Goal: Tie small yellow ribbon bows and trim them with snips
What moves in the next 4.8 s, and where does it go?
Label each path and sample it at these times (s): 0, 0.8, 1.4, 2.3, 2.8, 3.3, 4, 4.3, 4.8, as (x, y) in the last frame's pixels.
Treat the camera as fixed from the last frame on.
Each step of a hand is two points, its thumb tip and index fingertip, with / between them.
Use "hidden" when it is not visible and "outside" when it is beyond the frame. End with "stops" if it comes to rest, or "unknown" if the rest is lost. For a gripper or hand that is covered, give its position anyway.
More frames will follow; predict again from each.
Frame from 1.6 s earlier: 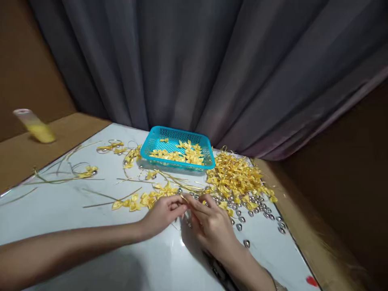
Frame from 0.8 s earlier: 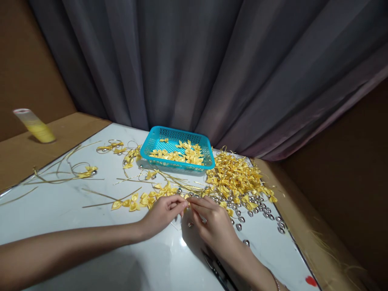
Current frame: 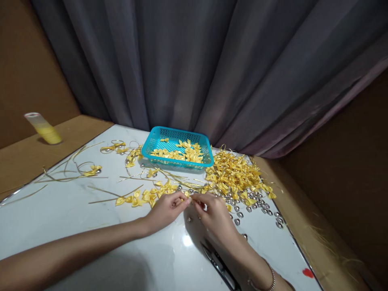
yellow ribbon bow with gold cord: (188, 198) (190, 199) (190, 207) (190, 203) (188, 202) stops
left hand: (189, 201)/(186, 207) (189, 199)/(193, 208) (191, 213)/(188, 218) (191, 203)/(191, 208) (188, 203)/(189, 207) (189, 204)/(188, 209) (188, 200)/(186, 206) (190, 199)/(188, 206) (190, 199)/(187, 211)
right hand: (197, 202)/(188, 203) (192, 198)/(200, 196) (194, 207)/(194, 201) (191, 207)/(195, 218) (194, 207)/(189, 212) (195, 207)/(189, 213) (195, 206)/(184, 206) (197, 202)/(189, 204) (203, 204)/(193, 190)

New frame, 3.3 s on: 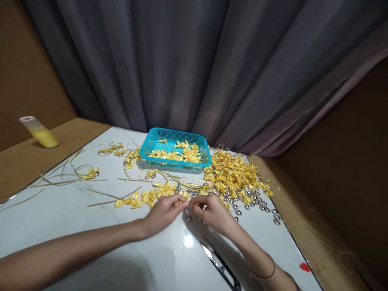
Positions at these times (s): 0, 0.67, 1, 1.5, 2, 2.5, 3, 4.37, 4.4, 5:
left hand: (188, 203)/(187, 209) (187, 200)/(185, 205) (189, 199)/(187, 206) (189, 198)/(186, 210) (188, 200)/(184, 211) (187, 200)/(187, 209) (188, 199)/(193, 201) (191, 204)/(188, 213) (191, 204)/(188, 213) (190, 201)/(186, 208)
right hand: (194, 206)/(188, 213) (194, 205)/(183, 206) (195, 201)/(188, 203) (201, 203)/(191, 190) (209, 203)/(200, 202) (195, 204)/(189, 195) (195, 200)/(197, 193) (187, 213)/(188, 186) (187, 213)/(188, 187) (192, 207)/(191, 187)

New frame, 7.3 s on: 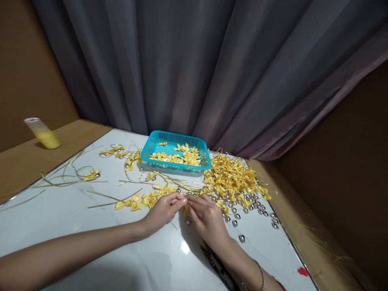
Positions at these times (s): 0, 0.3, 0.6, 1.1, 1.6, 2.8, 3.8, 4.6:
left hand: (187, 199)/(182, 207) (185, 197)/(183, 207) (185, 208)/(191, 199) (184, 213)/(189, 204) (182, 212)/(184, 211) (187, 204)/(185, 207) (188, 205)/(186, 209) (185, 208)/(185, 212)
right hand: (191, 205)/(181, 208) (191, 205)/(182, 210) (191, 207)/(182, 213) (191, 209)/(183, 216) (192, 210)/(183, 214) (194, 206)/(190, 206) (190, 207)/(190, 209) (192, 209)/(191, 211)

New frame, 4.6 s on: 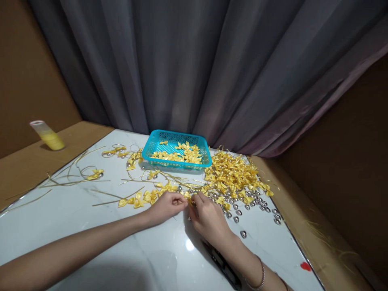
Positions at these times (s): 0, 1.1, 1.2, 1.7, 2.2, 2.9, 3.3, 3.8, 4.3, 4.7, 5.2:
left hand: (187, 205)/(187, 209) (189, 200)/(191, 202) (190, 200)/(191, 201) (190, 201)/(189, 206) (190, 202)/(190, 207) (189, 201)/(188, 206) stops
right hand: (193, 206)/(193, 208) (196, 203)/(193, 207) (196, 203)/(194, 207) (196, 205)/(193, 210) (193, 207)/(189, 212) (198, 207)/(194, 216) (199, 214)/(194, 219) (195, 211)/(193, 220) (197, 216)/(191, 213) (192, 208)/(190, 215) (196, 210)/(194, 220)

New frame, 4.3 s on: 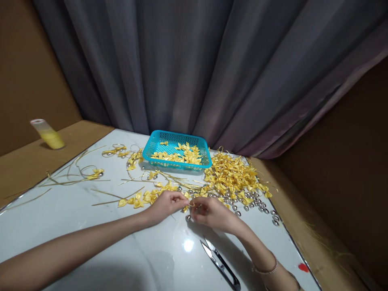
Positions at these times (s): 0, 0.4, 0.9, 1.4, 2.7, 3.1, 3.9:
right hand: (196, 217)/(191, 214) (192, 209)/(189, 215) (196, 211)/(194, 220) (197, 211)/(199, 222) (205, 214)/(194, 220) (191, 210)/(188, 214) (191, 215)/(190, 221)

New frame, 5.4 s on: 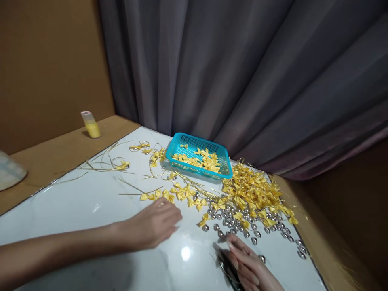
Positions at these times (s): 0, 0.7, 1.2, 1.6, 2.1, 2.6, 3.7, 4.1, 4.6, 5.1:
small yellow ribbon bow: hidden hidden hidden (178, 192) (178, 192) (174, 199) (213, 260) (218, 262) (209, 272) (209, 278)
small yellow ribbon bow: hidden (157, 199) (162, 207) (166, 215) stops
left hand: (175, 227)/(180, 226) (162, 201)/(156, 202) (159, 203)/(161, 208) (162, 218)/(169, 214) (179, 196)/(181, 189) (172, 198)/(175, 201) (222, 265)/(212, 266) (222, 269)/(212, 270) (218, 265)/(209, 272) (219, 272)/(210, 282)

